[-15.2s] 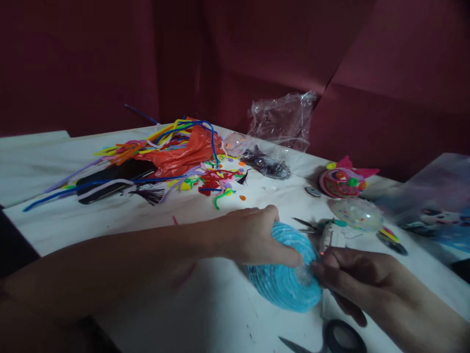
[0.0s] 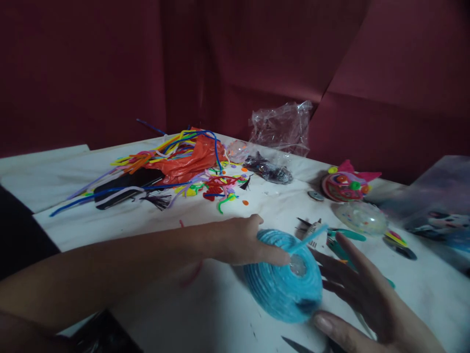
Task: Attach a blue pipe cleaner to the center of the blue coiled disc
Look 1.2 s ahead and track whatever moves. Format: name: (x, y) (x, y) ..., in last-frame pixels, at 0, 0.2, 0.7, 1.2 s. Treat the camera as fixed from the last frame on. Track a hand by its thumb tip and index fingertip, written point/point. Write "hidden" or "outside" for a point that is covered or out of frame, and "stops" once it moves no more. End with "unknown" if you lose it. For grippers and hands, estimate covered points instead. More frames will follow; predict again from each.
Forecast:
light blue pipe cleaner: (307, 239) (312, 248) (305, 242) (306, 236)
left hand: (295, 265)/(267, 233) (300, 277)/(271, 244) (292, 269)/(280, 247) (298, 261)/(288, 247)
right hand: (323, 298)/(338, 238) (312, 302)/(325, 244) (313, 295)/(325, 237) (319, 295)/(328, 236)

